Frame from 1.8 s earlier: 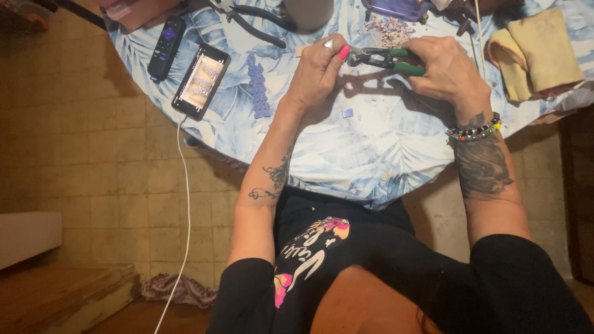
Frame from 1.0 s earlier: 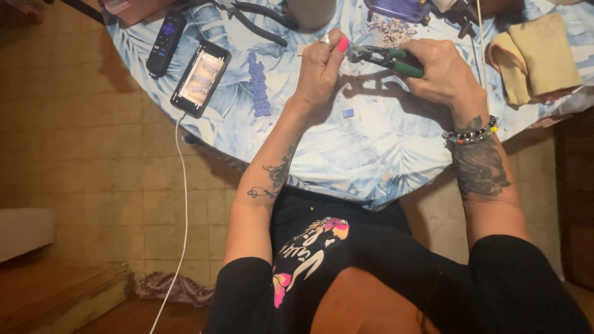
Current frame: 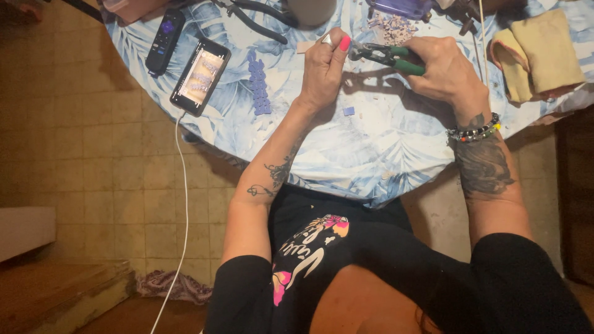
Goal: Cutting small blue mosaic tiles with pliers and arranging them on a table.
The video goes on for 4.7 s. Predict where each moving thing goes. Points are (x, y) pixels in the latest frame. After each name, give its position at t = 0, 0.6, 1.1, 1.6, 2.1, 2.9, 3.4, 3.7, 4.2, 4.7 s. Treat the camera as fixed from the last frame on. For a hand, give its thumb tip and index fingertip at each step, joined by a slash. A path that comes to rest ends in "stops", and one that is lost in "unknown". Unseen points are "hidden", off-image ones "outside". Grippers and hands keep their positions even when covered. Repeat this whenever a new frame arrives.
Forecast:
green-handled tile nippers: (386, 56) (386, 55) (387, 57) (387, 56) (388, 56) (402, 80) (393, 93) (375, 93) stops
small blue petal-shaped tile: (351, 46) (351, 46) (350, 47) (350, 47) (352, 49) hidden hidden hidden (251, 87) (247, 38)
left hand: (346, 41)/(336, 65) (345, 40)/(337, 63) (346, 40)/(337, 63) (346, 42)/(336, 65) (347, 43)/(337, 62) (342, 41)/(335, 67) (340, 47)/(334, 69) (330, 110)/(332, 111) (244, 92)/(253, 94) (211, 101)/(222, 102)
right hand: (405, 66)/(405, 62) (405, 67)/(402, 55) (407, 67)/(401, 57) (407, 67)/(399, 54) (408, 68)/(402, 53) (398, 100)/(431, 84) (383, 120)/(420, 87) (347, 117)/(341, 91) (258, 89)/(252, 87) (252, 35)/(249, 36)

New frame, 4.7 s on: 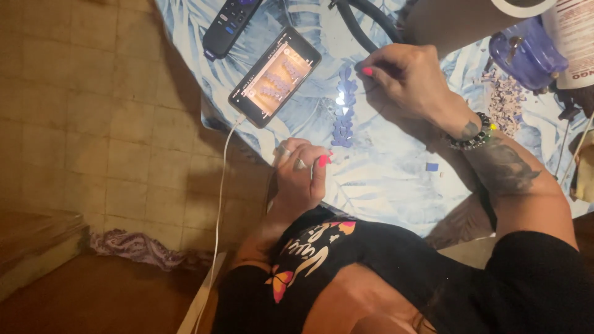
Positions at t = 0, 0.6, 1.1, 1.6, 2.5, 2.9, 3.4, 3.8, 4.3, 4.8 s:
right hand: (367, 68)/(364, 67) (379, 72)/(360, 61) (364, 73)/(358, 61) (362, 75)/(359, 61) stops

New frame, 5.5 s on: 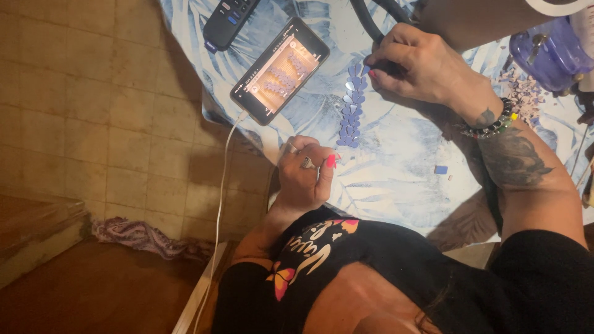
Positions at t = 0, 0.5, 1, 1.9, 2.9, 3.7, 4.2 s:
long wooden skewer: (590, 169) (590, 169) (590, 169) (590, 169) (590, 169) outside outside
left hand: (329, 156)/(332, 159) (329, 156)/(331, 158) (331, 156)/(332, 159) (331, 157)/(334, 159) (331, 156)/(334, 158) (332, 157)/(337, 159) (339, 157)/(346, 159)
right hand: (374, 74)/(371, 60) (374, 76)/(367, 59) (379, 73)/(373, 59) (376, 74)/(372, 62) (374, 75)/(369, 63) (402, 72)/(396, 61) outside

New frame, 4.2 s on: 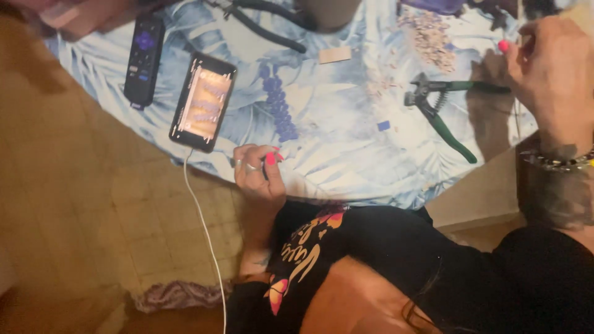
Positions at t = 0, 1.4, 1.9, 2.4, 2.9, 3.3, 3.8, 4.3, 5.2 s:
long wooden skewer: (520, 32) (348, 25) (348, 31) (345, 39) (342, 39) (344, 53) (343, 55) (337, 45) (338, 62)
left hand: (265, 155)/(275, 154) (272, 100)/(257, 93) (273, 106)/(257, 92) stops
right hand: (514, 46)/(527, 40) (297, 62)/(298, 62) (297, 63)/(299, 68) (294, 67)/(292, 68) (294, 67)/(294, 67) (286, 76)/(284, 72) (282, 80)/(284, 76) (299, 64)/(295, 65) (287, 78)/(280, 78)

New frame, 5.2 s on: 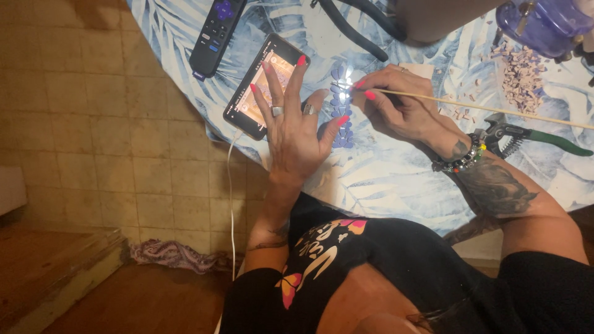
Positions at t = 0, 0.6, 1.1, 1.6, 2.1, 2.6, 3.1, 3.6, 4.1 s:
long wooden skewer: (475, 106) (473, 105) (476, 107) (478, 107) (477, 103) (478, 105) (476, 103) (477, 105) (480, 91)
left hand: (344, 117)/(326, 97) (351, 116)/(328, 85) (356, 113)/(332, 83) stops
right hand: (368, 89)/(359, 85) (367, 83)/(360, 80) (372, 80)/(363, 76) (369, 80)/(366, 76) (374, 78)/(369, 78) (374, 79)/(368, 80) (374, 78)/(368, 81) (373, 77)/(368, 78) (392, 73)/(383, 74)

